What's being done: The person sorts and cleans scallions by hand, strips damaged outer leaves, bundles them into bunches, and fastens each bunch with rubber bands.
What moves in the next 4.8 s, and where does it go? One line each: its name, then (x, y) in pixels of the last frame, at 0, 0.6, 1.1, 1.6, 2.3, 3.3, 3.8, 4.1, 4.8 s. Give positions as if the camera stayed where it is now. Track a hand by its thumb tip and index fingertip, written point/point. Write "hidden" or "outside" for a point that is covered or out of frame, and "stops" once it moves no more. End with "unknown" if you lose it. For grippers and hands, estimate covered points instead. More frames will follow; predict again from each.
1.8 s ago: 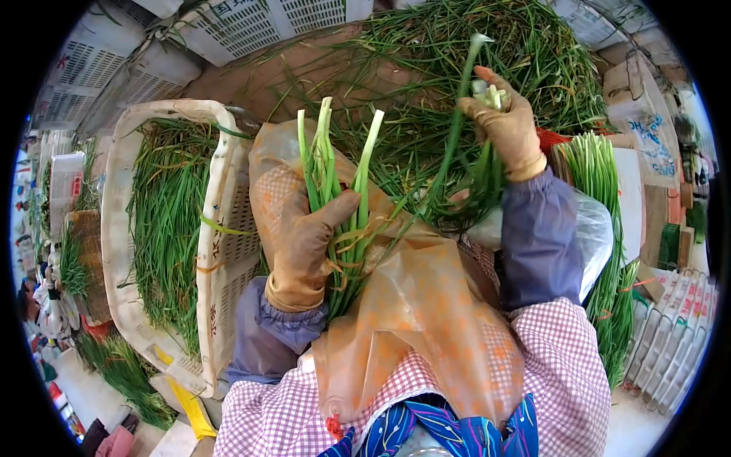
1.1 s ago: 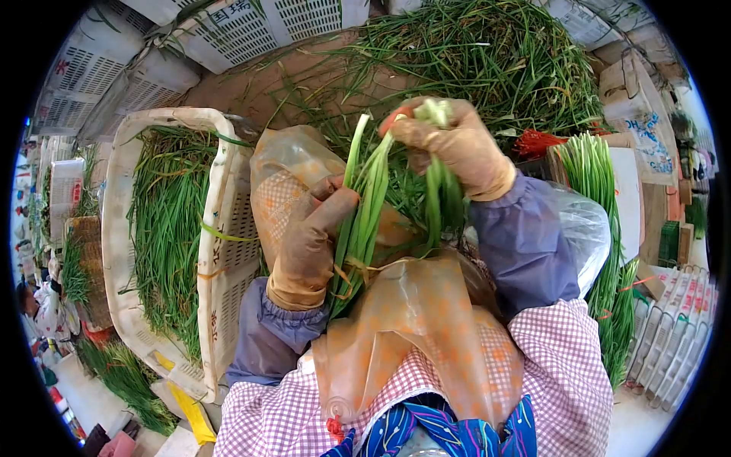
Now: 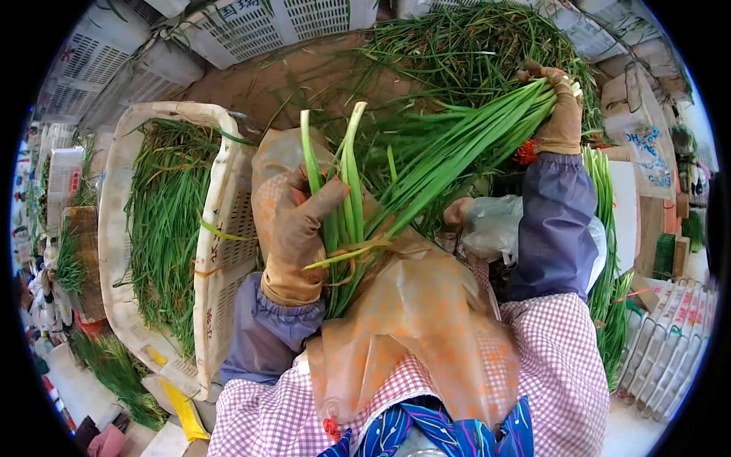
small bunch of cleaned scallions: (468, 143) (457, 151) (436, 184) (517, 113) (588, 164) (573, 171) (574, 168) (556, 176) (530, 147)
left hand: (339, 188)/(333, 166) (346, 180)/(339, 174) (347, 168)/(363, 171) (400, 252)/(400, 236) (513, 138)/(526, 91) (553, 164)/(571, 161) (334, 90)/(335, 83) (506, 116)/(511, 105) (327, 129)/(317, 124)
right hand: (549, 74)/(542, 67) (531, 54)/(530, 51) (395, 134)/(388, 124) (598, 57)/(597, 58) (666, 153)/(651, 144) (608, 125)/(602, 119) (651, 153)/(639, 142) (672, 192)/(650, 186) (633, 146)/(629, 138)

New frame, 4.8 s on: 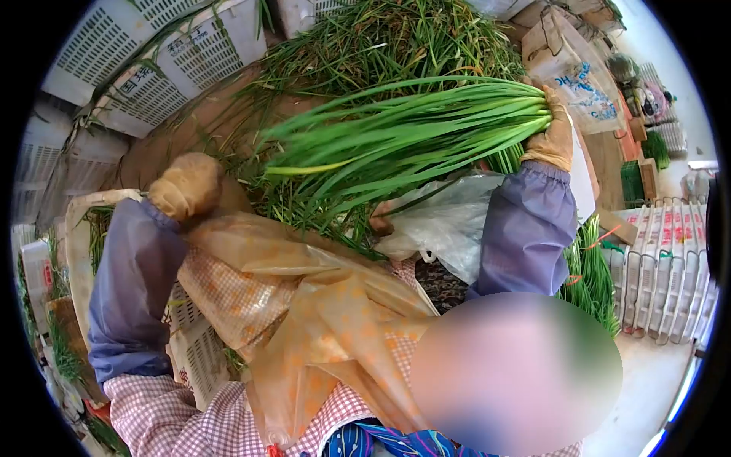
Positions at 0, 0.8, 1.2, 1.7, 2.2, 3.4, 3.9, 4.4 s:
small bunch of cleaned scallions: (423, 131) (415, 142) (416, 143) (416, 149) (399, 170) (395, 170) (385, 201) (376, 179)
left hand: (216, 185)/(208, 183) (311, 180)/(313, 165) (274, 188)/(274, 182) (200, 234)/(213, 232) (332, 218)/(342, 205) (343, 159)/(337, 153) (286, 54)/(286, 35) (389, 204)/(386, 143)
right hand: (545, 88)/(538, 81) (528, 88)/(519, 81) (522, 84)/(511, 79) (456, 90)/(460, 84) (443, 96)/(442, 90) (424, 101)/(424, 97) (364, 163)/(354, 121) (362, 129)/(372, 119)

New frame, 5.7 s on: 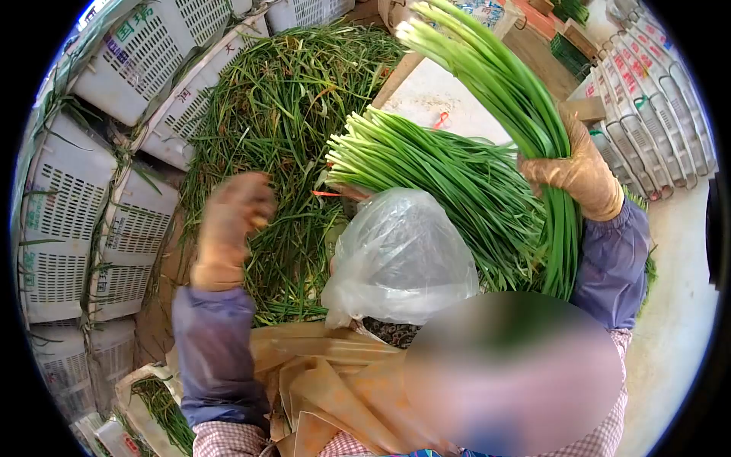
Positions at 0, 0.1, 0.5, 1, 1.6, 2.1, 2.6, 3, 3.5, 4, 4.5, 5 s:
small bunch of cleaned scallions: (525, 120) (498, 114) hidden hidden hidden hidden hidden hidden hidden hidden hidden hidden
large bundle of scallions: (440, 171) (440, 171) (440, 171) (440, 171) (440, 171) (440, 171) (440, 171) (440, 171) (440, 171) (428, 168) (421, 164) (418, 167)
red tie band: (440, 121) (440, 121) (440, 121) (336, 182) (353, 172) (365, 197) (455, 155) (446, 131) (450, 135) (445, 146) (439, 142) (425, 145)
left hand: (257, 180)/(263, 178) (332, 194)/(333, 197) (368, 202)/(367, 205) (350, 197)/(348, 193) (353, 199)/(354, 199) (379, 203)/(376, 195) (438, 162)/(436, 156) (432, 152)/(422, 153) (434, 152)/(421, 151) (410, 138)/(408, 134) (377, 118)/(377, 111) (354, 124)/(357, 119)
right hand: (520, 173)/(511, 100) (502, 154)/(500, 80) (424, 188)/(437, 120) (411, 180)/(429, 124) (455, 116)/(454, 124) (430, 115)/(432, 119) (425, 134)/(422, 131) (432, 136)/(430, 137) (440, 144)/(430, 144) (443, 166)/(442, 159) (432, 163)/(432, 152) (429, 148)/(430, 143)

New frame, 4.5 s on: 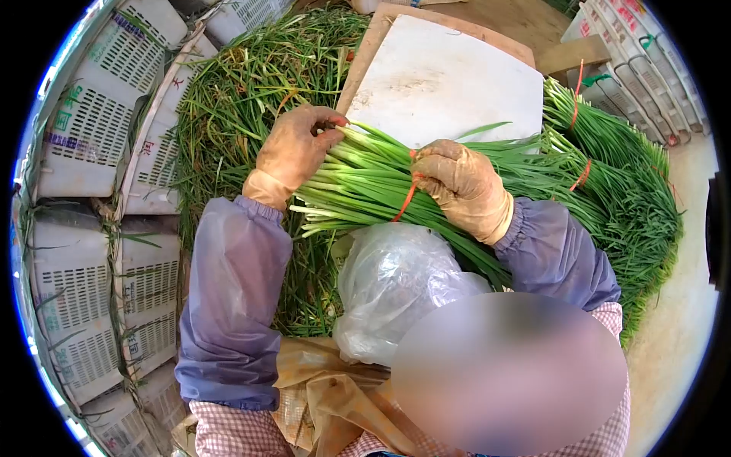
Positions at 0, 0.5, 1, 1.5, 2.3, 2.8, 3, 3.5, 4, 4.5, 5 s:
large bundle of scallions: (405, 185) (399, 189) (391, 188) (387, 187) (389, 186) (393, 185) (393, 185) (390, 184) (409, 180) (406, 181) (401, 182)
red tie band: (411, 189) (405, 184) (405, 185) (404, 184) (404, 185) (405, 185) (405, 185) (406, 181) (428, 170) stops
left hand: (338, 134)/(338, 123) (314, 147)/(316, 139) (263, 155)/(262, 152) (316, 143)/(315, 132) (240, 115)/(258, 123) (323, 136)/(323, 131) (322, 126)/(319, 124) (222, 143)/(247, 148) (232, 141)/(272, 124) (322, 201)/(312, 196) (321, 210)/(308, 201)
right hand: (418, 186)/(415, 174) (410, 167)/(410, 159) (405, 168)/(406, 163) (404, 166)/(404, 164) (404, 167)/(407, 164) (404, 166)/(406, 162) (404, 167)/(405, 162) (406, 163)/(407, 160) (432, 129)/(427, 133) (426, 134)/(421, 136) (425, 134)/(421, 136)

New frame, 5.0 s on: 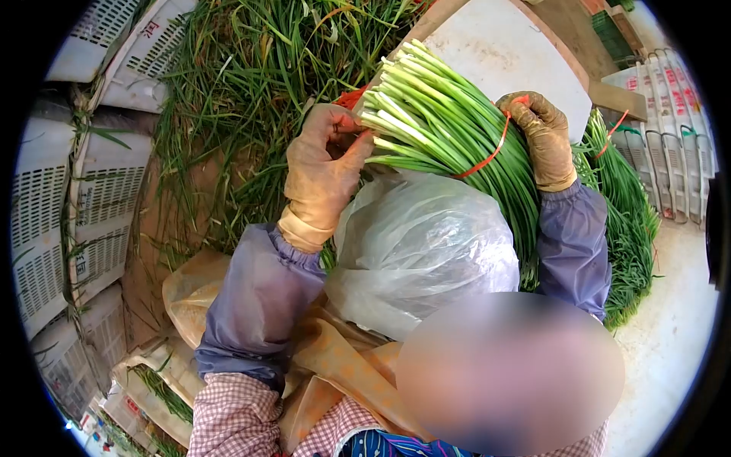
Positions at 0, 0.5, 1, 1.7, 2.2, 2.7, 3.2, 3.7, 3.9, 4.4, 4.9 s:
large bundle of scallions: (474, 143) (474, 142) (474, 141) (501, 156) (520, 109) (548, 120) (648, 83) (557, 109) (527, 146) (533, 142) (551, 162)
red tie band: (500, 144) (500, 144) (499, 144) (499, 138) (505, 110) (501, 106) (596, 126) (495, 136) (465, 142) (468, 157) (500, 157)
left hand: (367, 139)/(356, 122) (376, 143)/(374, 123) (379, 131)/(376, 120) (466, 159)/(524, 88) (475, 116)/(478, 71) (504, 124)/(496, 53) unknown
right hand: (512, 107)/(507, 107) (511, 107)/(506, 106) (509, 106)/(504, 105) (516, 96)/(511, 95) (531, 167)/(521, 172) (465, 160)/(458, 161) (606, 136)/(599, 116) (458, 148)/(454, 145) (471, 213)/(471, 209) (476, 192)/(464, 210) (569, 175)/(581, 169)

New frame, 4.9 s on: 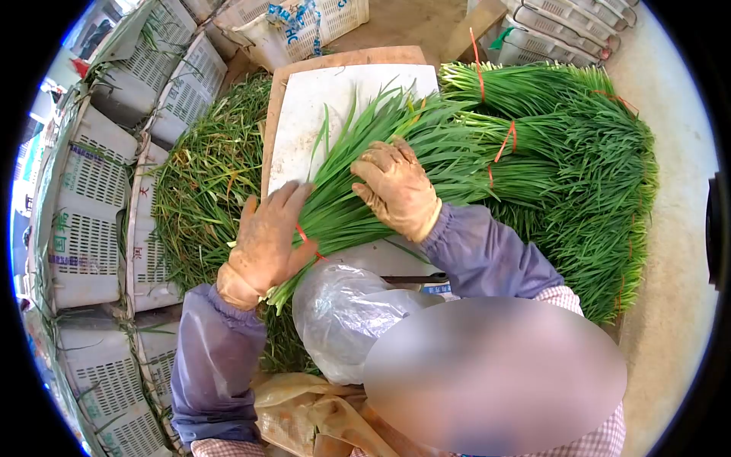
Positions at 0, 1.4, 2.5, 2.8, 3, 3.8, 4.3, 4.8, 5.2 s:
large bundle of scallions: (354, 194) (365, 208) (352, 219) (351, 222) (360, 189) (366, 199) (381, 189) (382, 192) (375, 192)
left hand: (314, 240)/(306, 184) (347, 213)/(349, 210) (344, 216)/(341, 209) (307, 236)/(284, 190) (322, 250)/(301, 199) (324, 253)/(310, 200) (356, 215)/(356, 183) (363, 220)/(369, 199) (362, 222)/(370, 204)
right hand: (360, 195)/(363, 181) (379, 186)/(372, 178) (357, 198)/(350, 192) (339, 205)/(334, 202) (333, 211)/(332, 208) (408, 164)/(403, 153) (417, 199)/(399, 184) (417, 160)/(414, 147) (415, 159)/(411, 155)

